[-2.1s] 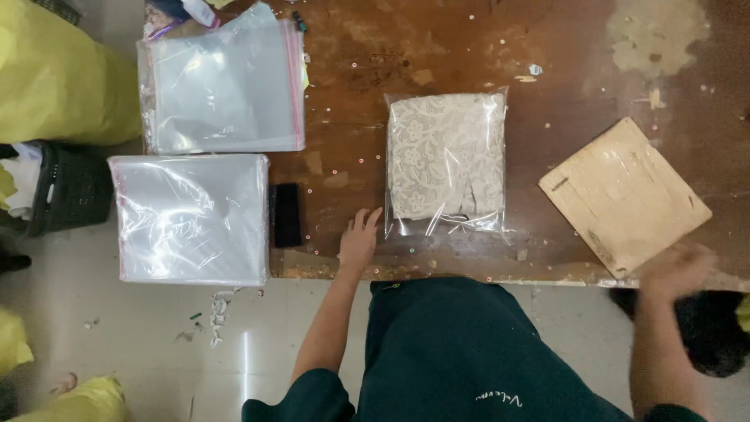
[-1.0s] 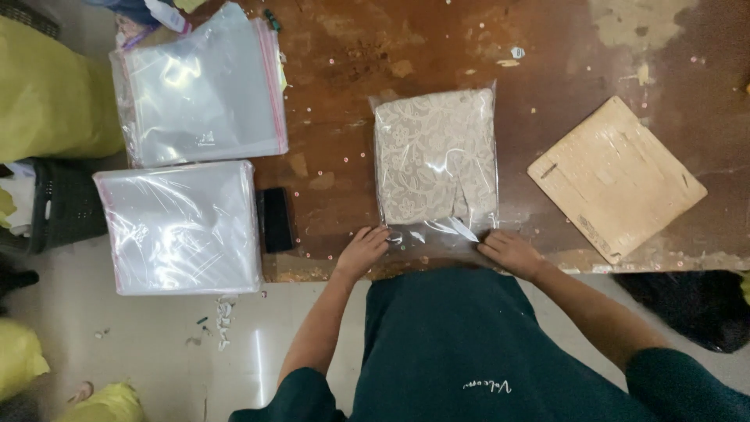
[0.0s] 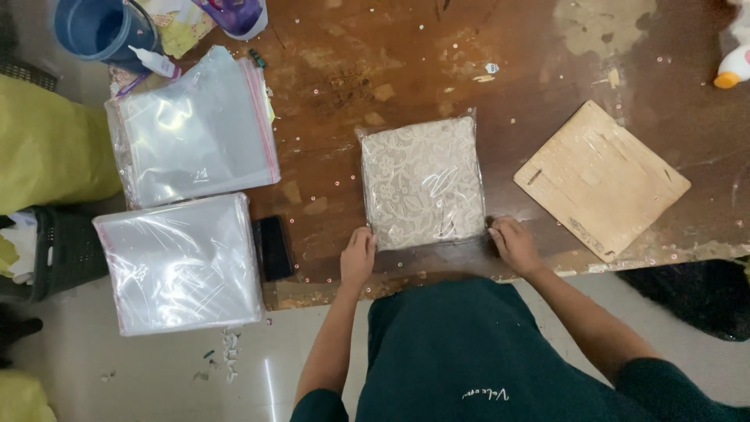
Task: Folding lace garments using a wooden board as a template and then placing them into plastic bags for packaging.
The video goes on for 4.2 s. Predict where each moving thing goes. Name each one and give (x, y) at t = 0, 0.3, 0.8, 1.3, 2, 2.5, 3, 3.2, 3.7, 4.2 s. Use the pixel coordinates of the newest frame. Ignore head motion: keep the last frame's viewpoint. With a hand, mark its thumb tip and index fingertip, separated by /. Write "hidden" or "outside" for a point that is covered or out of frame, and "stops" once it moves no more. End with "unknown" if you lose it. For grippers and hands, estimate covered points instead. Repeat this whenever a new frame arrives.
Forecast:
folded lace garment in clear plastic bag: (423, 183) (422, 187) (419, 187) (439, 159) outside hidden hidden hidden hidden hidden
left hand: (375, 237)/(371, 240) (368, 253)/(363, 255) (378, 237)/(362, 233) (478, 224)/(486, 216) (403, 186)/(406, 184) (448, 244)/(452, 241) (475, 392)/(476, 383) outside outside outside
right hand: (489, 230)/(494, 234) (483, 239)/(484, 246) (472, 229)/(476, 218) (436, 250)/(431, 232) (419, 50)/(409, 41) (477, 218)/(476, 208) (496, 420)/(504, 415) outside outside outside

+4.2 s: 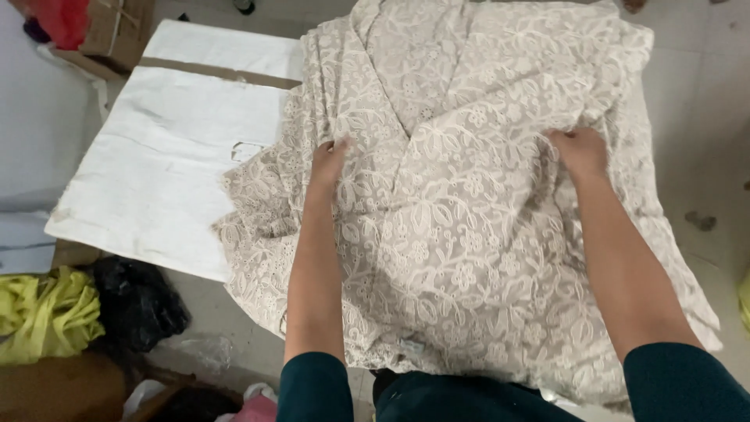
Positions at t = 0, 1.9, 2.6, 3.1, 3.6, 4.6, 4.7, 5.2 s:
beige lace garment: (457, 199) (154, 355) outside outside outside outside outside outside
left hand: (346, 138)/(332, 142) outside outside outside outside outside outside outside
right hand: (551, 133)/(571, 149) (156, 228)/(154, 230) outside unknown

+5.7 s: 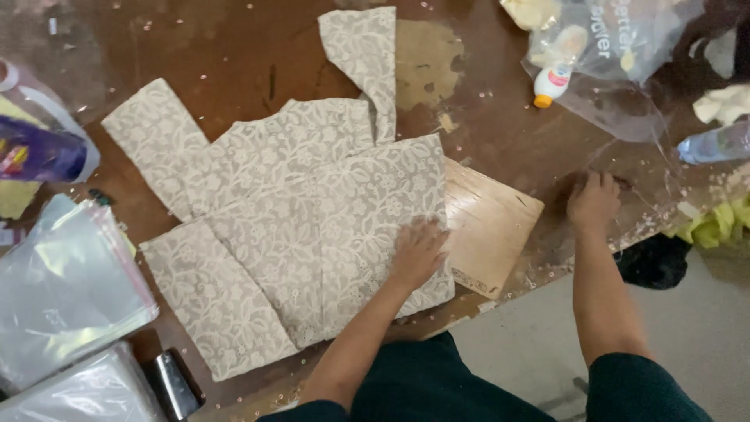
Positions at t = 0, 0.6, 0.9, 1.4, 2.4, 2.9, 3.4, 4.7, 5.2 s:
wooden folding board: (489, 229) (489, 229) (489, 229) (489, 229) (489, 229) (469, 217) (540, 207) (262, 174) (258, 155)
beige lace garment: (299, 229) (299, 229) (299, 229) (299, 229) (299, 229) (299, 229) (299, 229) (299, 229) (300, 259)
small dark red thread snips: (621, 183) (584, 194) (336, 242) (165, 326) (159, 307) stops
left hand: (442, 253)/(446, 232) (490, 239)/(497, 219) (340, 254)/(346, 248) (159, 339)/(161, 339) (286, 343)/(272, 323) (277, 323)/(264, 304) (297, 325)/(296, 300) (221, 345)/(212, 333) (217, 378)/(204, 361)
right hand: (582, 184)/(591, 174) (570, 202)/(581, 195) (350, 260)/(351, 244) (253, 345)/(246, 329) (395, 254)/(407, 226) (440, 201)/(468, 177) (558, 188)/(555, 190) (278, 246)/(269, 217) (164, 382)/(169, 360)

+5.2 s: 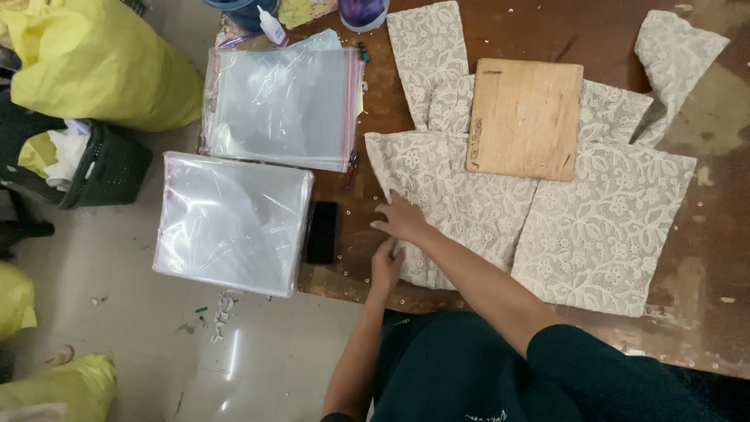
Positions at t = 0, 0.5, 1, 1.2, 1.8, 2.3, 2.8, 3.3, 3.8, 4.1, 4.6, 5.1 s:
beige lace garment: (527, 205) (542, 194) (543, 179) (547, 177) (555, 181) (578, 200) (573, 207) (546, 216) (556, 212) (549, 216) (551, 228) (550, 212)
left hand: (405, 252)/(401, 233) (486, 251)/(489, 240) (412, 232)/(392, 219) (431, 238)/(427, 213) (440, 256)/(430, 223) (517, 267)/(511, 242) (475, 299)/(480, 270) (441, 295)/(457, 281) (473, 296)/(489, 274) (484, 303)/(498, 283) (494, 332)/(491, 295) (569, 234)/(571, 230)
right hand: (372, 226)/(375, 213) (517, 212)/(540, 197) (393, 112)/(401, 104) (419, 113)/(414, 102) (412, 107)/(421, 87) (519, 270)/(513, 263) (513, 289)/(514, 292) (571, 262)/(571, 249) (674, 215)/(675, 213) (663, 231)/(670, 231) (489, 320)/(488, 304) (633, 228)/(639, 217)

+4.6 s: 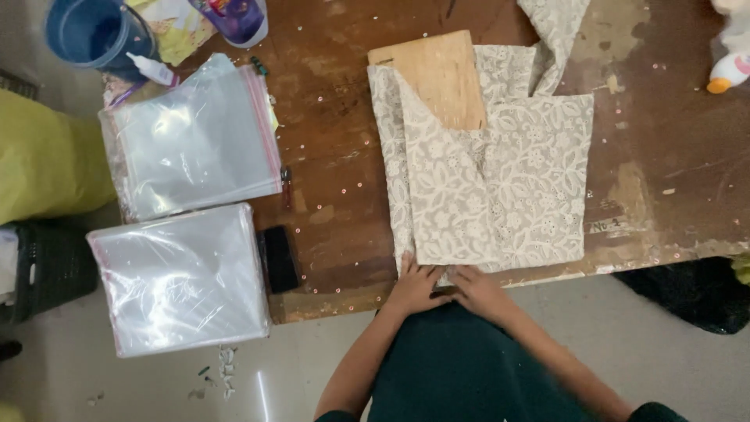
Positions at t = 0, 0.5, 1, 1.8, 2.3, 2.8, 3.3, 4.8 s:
beige lace garment: (486, 182) (496, 154) (480, 146) (460, 155) (416, 180) (412, 179) (428, 168) (407, 163)
small dark red thread snips: (286, 188) (286, 188) (286, 188) (286, 188) (286, 188) (286, 188) (286, 188) (445, 185)
left hand: (459, 301)/(448, 266) (499, 183)/(501, 178) (491, 225)/(496, 221) (516, 230)/(500, 236) (428, 280)/(423, 290) (432, 279)/(433, 275) (432, 145)/(437, 151) (447, 205)/(440, 191)
right hand: (450, 292)/(444, 277) (556, 158)/(559, 146) (435, 149)/(437, 123) (531, 79)/(542, 85) (409, 203)/(412, 190) (436, 263)/(441, 239) (440, 259)/(444, 233) (440, 170)/(431, 175)

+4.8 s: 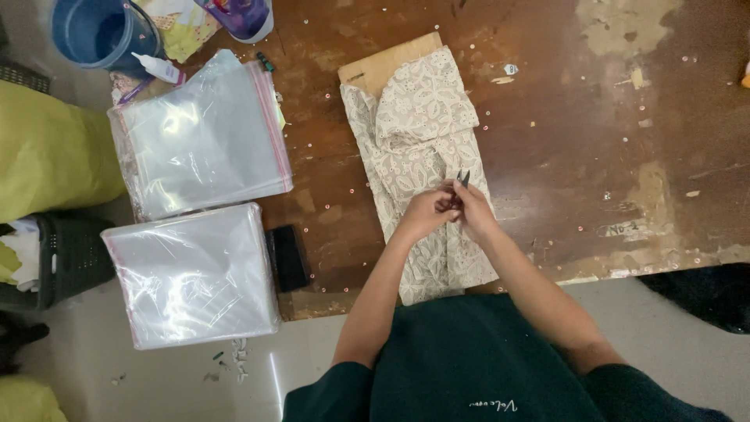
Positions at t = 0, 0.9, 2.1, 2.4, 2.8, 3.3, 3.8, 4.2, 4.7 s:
beige lace garment: (420, 170) (417, 157) (424, 170) (424, 170) (424, 170) (430, 162) (419, 149) (409, 155) (426, 147)
small dark red thread snips: (458, 191) (440, 165) (370, 218) (308, 191) (317, 200) stops
left hand: (461, 216)/(453, 200) (424, 160)/(425, 162) (358, 199)/(365, 197) (329, 187)/(303, 181) (397, 162)/(396, 161) (454, 132)/(451, 104) (288, 155)/(282, 158) (320, 190)/(293, 200) (511, 129)/(501, 119)
right hand: (454, 179)/(444, 183) (441, 150)/(440, 166) (375, 215)/(371, 203) (465, 222)/(463, 217) (477, 235)/(475, 230) (465, 214)/(465, 211) (476, 177)/(473, 170) (399, 177)/(391, 150) (431, 169)/(428, 157)

